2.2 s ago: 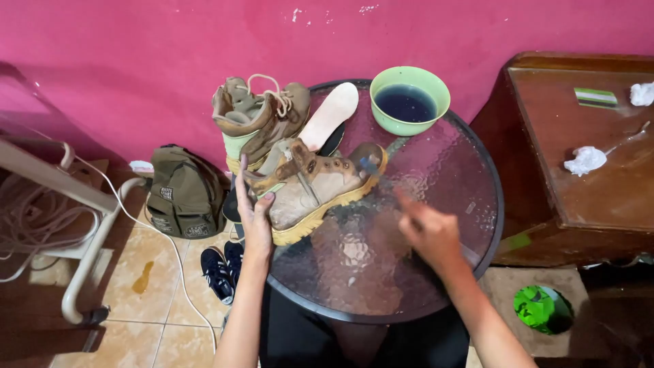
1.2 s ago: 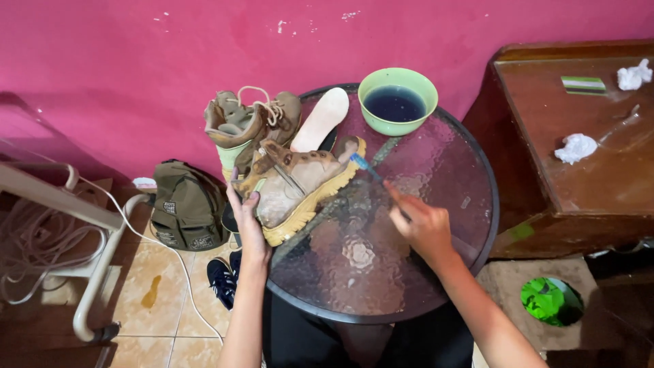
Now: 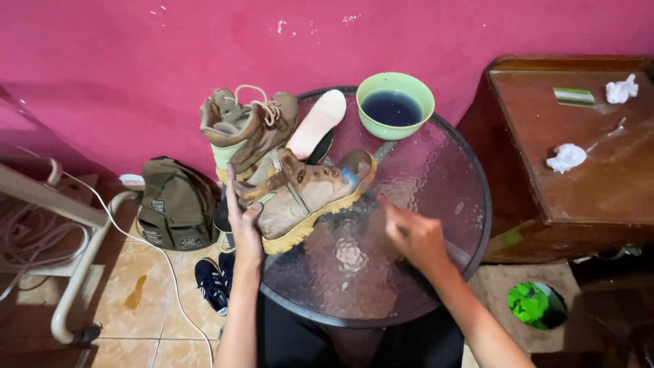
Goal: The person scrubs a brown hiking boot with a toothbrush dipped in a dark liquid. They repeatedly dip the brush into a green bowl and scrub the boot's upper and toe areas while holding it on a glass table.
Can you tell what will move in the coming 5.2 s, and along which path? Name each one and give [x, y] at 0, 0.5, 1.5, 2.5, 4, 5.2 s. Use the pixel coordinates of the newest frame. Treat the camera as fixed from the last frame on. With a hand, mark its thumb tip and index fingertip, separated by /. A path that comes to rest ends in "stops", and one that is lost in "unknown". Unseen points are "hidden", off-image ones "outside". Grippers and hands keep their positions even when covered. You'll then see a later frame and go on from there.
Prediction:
brown hiking boot with wet toe: [305, 195] [302, 195] [304, 198] [306, 197] [311, 198] [323, 203]
blue toothbrush: [372, 195] [369, 197] [365, 196] [372, 194] [368, 172] [380, 174]
left hand: [259, 202]/[224, 161] [297, 228]/[246, 178] [294, 225]/[253, 179] [296, 225]/[245, 180] [298, 237]/[254, 194] [314, 266]/[323, 246]
right hand: [389, 221]/[384, 210] [385, 223]/[377, 208] [383, 223]/[376, 212] [387, 222]/[381, 210] [384, 193]/[376, 178] [385, 191]/[381, 179]

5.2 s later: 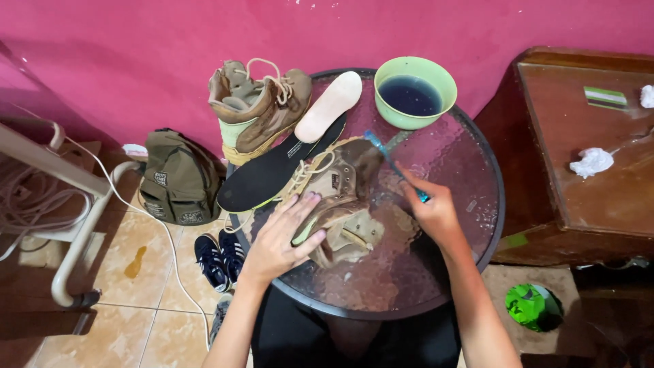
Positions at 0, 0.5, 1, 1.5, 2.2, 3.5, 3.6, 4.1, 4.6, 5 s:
brown hiking boot with wet toe: [334, 192] [338, 192] [332, 192] [330, 190] [322, 187] [328, 199] [329, 198] [329, 198] [328, 195] [310, 174]
blue toothbrush: [394, 166] [383, 175] [375, 184] [394, 178] [402, 174] [445, 110] [442, 103] [440, 97] [439, 112] [426, 138]
left hand: [320, 257]/[331, 237] [318, 260]/[335, 241] [317, 255]/[314, 224] [320, 238]/[293, 202] [304, 229]/[266, 184] [282, 177]/[267, 152] [282, 177]/[266, 152] [284, 178]/[267, 154] [276, 184]/[264, 164] [262, 169]/[241, 154]
right hand: [398, 183]/[395, 171] [386, 196]/[382, 183] [378, 202]/[375, 188] [402, 196]/[400, 184] [404, 191]/[405, 178] [448, 110]/[449, 105] [447, 102]/[446, 99] [440, 97]/[439, 92] [452, 123]/[451, 113] [440, 150]/[437, 141]

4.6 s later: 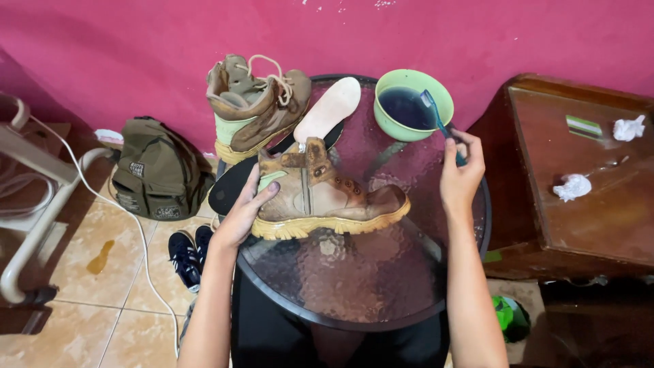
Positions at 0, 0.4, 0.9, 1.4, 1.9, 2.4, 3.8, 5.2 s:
brown hiking boot with wet toe: [322, 199] [308, 178] [300, 169] [300, 169] [305, 177] [303, 179] [333, 192] [318, 199]
blue toothbrush: [441, 126] [427, 150] [404, 160] [405, 165] [405, 189] [394, 189] [397, 215] [404, 215]
left hand: [270, 185]/[256, 162] [260, 169]/[236, 151] [255, 164]/[227, 157] [259, 166]/[228, 157] [266, 173]/[234, 158] [263, 179]/[245, 143] [346, 217]/[356, 211] [358, 224]/[369, 202]
right hand: [453, 138]/[453, 128] [440, 164]/[437, 154] [423, 172]/[418, 166] [420, 183]/[418, 173] [408, 207]/[412, 193] [396, 213]/[396, 197] [406, 251]/[407, 232] [407, 246]/[404, 225]

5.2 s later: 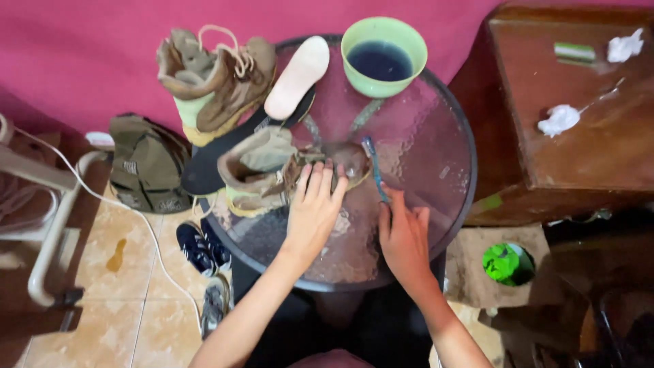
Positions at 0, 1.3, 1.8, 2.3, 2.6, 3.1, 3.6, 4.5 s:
blue toothbrush: [378, 177] [375, 203] [374, 185] [365, 205] [364, 206] [361, 220] [375, 178] [385, 181]
right hand: [384, 207]/[380, 187] [386, 238]/[382, 217] [374, 223]/[377, 203] [364, 256]/[364, 230] [361, 254]/[367, 226] [356, 254]/[358, 238] [373, 204]/[376, 185] [394, 203]/[391, 190]

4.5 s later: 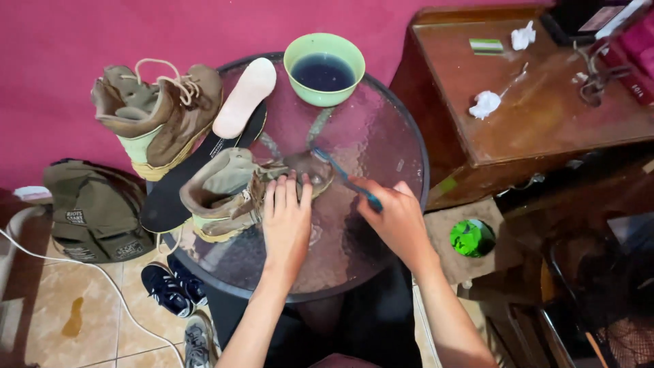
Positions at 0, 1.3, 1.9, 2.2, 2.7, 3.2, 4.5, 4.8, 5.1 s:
blue toothbrush: [346, 180] [344, 193] [342, 216] [343, 205] [338, 205] [328, 191] [330, 213] [319, 194] [325, 194]
left hand: [301, 193]/[306, 178] [300, 205]/[304, 177] [300, 206]/[302, 177] [301, 208]/[303, 179] [305, 203]/[302, 176] [304, 216]/[303, 177] [305, 208]/[301, 179] [303, 210]/[301, 179] [307, 213]/[301, 178]
right hand: [359, 198]/[353, 187] [347, 217]/[343, 198] [344, 245]/[345, 228] [344, 235]/[345, 217] [340, 235]/[339, 216] [330, 217]/[327, 197] [342, 237]/[333, 215] [329, 217]/[324, 198] [335, 219]/[330, 200]

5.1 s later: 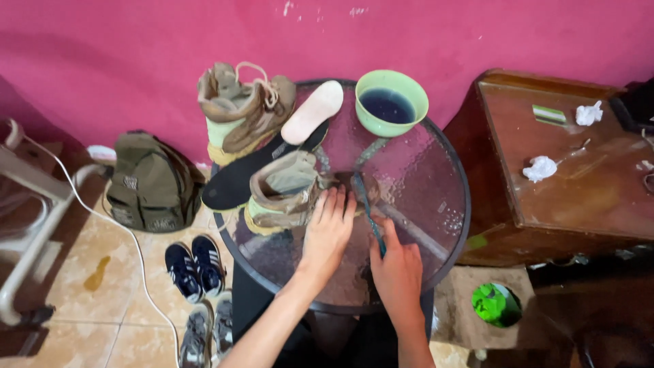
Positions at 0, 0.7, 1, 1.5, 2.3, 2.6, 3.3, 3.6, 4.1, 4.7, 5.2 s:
blue toothbrush: [370, 215] [372, 235] [362, 219] [367, 233] [371, 250] [373, 237] [367, 226] [364, 217] [369, 231] [371, 233] [375, 235]
right hand: [374, 240]/[373, 222] [376, 261]/[372, 237] [366, 248]/[364, 225] [370, 259]/[367, 235] [371, 270]/[370, 254] [372, 258]/[370, 238] [373, 251]/[372, 228] [370, 244]/[365, 215] [374, 253]/[371, 232] [378, 255]/[371, 233] [378, 260]/[376, 235]

